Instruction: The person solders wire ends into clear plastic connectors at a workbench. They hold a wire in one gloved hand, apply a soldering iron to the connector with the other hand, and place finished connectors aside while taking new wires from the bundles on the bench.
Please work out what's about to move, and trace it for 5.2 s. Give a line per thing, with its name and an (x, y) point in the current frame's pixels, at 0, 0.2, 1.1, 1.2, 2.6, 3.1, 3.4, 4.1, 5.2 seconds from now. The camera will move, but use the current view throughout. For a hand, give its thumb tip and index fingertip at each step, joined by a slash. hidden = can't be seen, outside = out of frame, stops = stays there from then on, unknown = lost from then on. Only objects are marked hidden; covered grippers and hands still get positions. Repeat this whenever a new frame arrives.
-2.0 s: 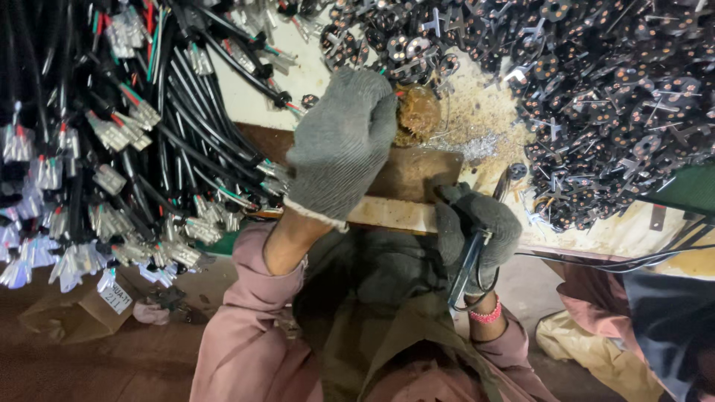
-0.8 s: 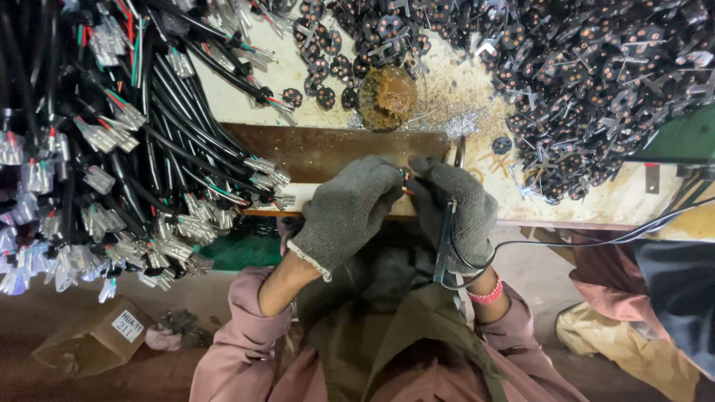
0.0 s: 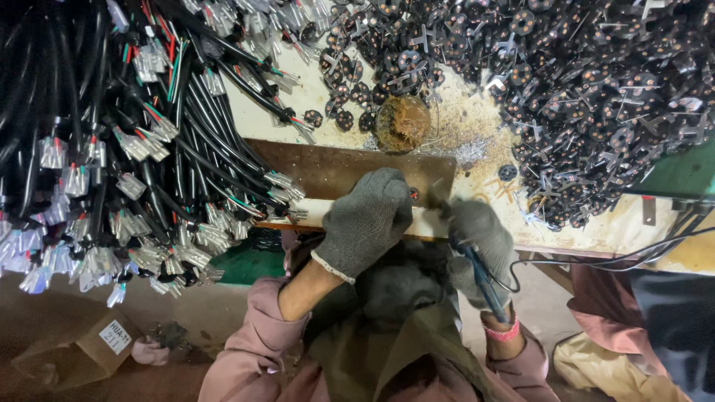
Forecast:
blue-handled soldering iron: (474, 262) (465, 263) (463, 262) (464, 261) (462, 272) (559, 300) (503, 169) (470, 243) (468, 253)
black cable with red and green wire ends: (409, 197) (410, 199) hidden hidden hidden (365, 193) (382, 197) (384, 190) (387, 192)
round black contact disc: (414, 194) (415, 196) (418, 199) (417, 197) (415, 207) (371, 190) (386, 194) (389, 187) (390, 189)
left hand: (404, 203)/(400, 194) (406, 206)/(402, 198) (409, 210)/(410, 194) (408, 212)/(409, 197) (405, 224)/(404, 208) (376, 200)/(372, 195) (380, 202)/(376, 195) (378, 193)/(376, 189) (383, 199)/(378, 191)
right hand: (429, 232)/(447, 216) (428, 241)/(442, 226) (430, 239)/(442, 224) (430, 240)/(442, 225) (430, 259)/(440, 240) (514, 285)/(510, 243) (470, 154)/(502, 131) (446, 197)/(473, 182) (443, 231)/(438, 208)

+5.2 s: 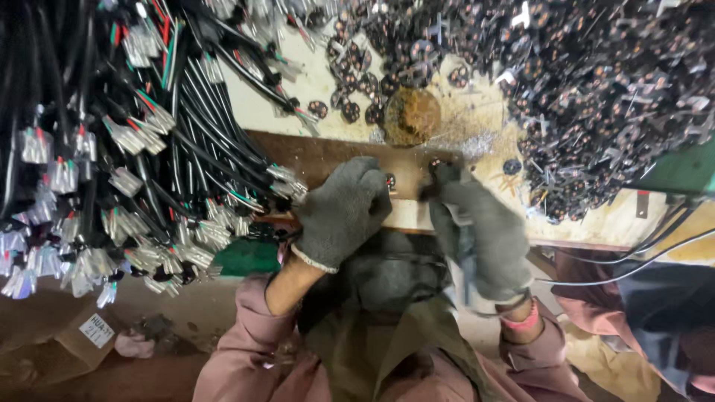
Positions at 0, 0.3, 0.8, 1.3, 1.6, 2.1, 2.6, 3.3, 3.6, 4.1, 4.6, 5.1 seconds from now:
blue-handled soldering iron: (467, 246) (474, 238) (454, 240) (474, 232) (487, 226) (503, 220) (500, 283) (470, 263) (469, 251) (455, 258) (472, 254) (471, 250)
black cable with red and green wire ends: (387, 184) (405, 193) (391, 203) hidden hidden hidden hidden hidden hidden hidden hidden hidden
round black contact disc: (390, 181) (409, 190) (414, 190) hidden hidden hidden hidden hidden hidden hidden hidden hidden
black cable with red and green wire ends: hidden hidden hidden hidden hidden hidden (395, 202) (409, 221) (405, 219) (398, 220) (408, 230) (415, 229)
left hand: (382, 191)/(378, 184) (397, 206)/(396, 195) (375, 223)/(373, 204) (535, 253)/(561, 224) (303, 138)/(292, 123) (368, 249)/(369, 219) (388, 215)/(386, 211) (388, 242)/(396, 217) (393, 235)/(393, 220) (393, 232)/(395, 220) (395, 238)/(400, 230) (408, 240)/(409, 235)
right hand: (442, 224)/(438, 201) (444, 233)/(454, 209) (428, 215)/(440, 186) (450, 191)/(465, 178) (461, 191)/(482, 186) (477, 195)/(481, 179) (452, 219)/(468, 204) (416, 229)/(458, 224) (411, 227)/(420, 223) (408, 239)/(432, 217) (418, 247)/(454, 213) (426, 232)/(467, 217)

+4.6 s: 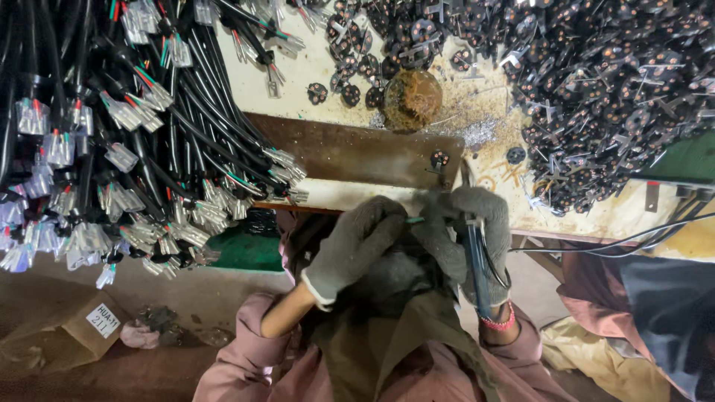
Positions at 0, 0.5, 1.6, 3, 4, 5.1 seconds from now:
blue-handled soldering iron: (475, 246) (474, 242) (443, 217) (449, 253) (453, 249) (456, 248)
round black contact disc: (439, 160) (439, 160) (415, 171) stops
black cable with red and green wire ends: (410, 221) (418, 221) (397, 178) (402, 178) stops
left hand: (397, 229)/(403, 222) (410, 232)/(411, 227) (389, 188)/(384, 182) (404, 194)/(401, 186) (407, 199)/(400, 187) (406, 203)/(398, 191)
right hand: (420, 238)/(457, 204) (429, 224)/(470, 209) (408, 193)/(438, 172) (420, 232)/(431, 217) (427, 228)/(437, 214) (428, 234)/(442, 215)

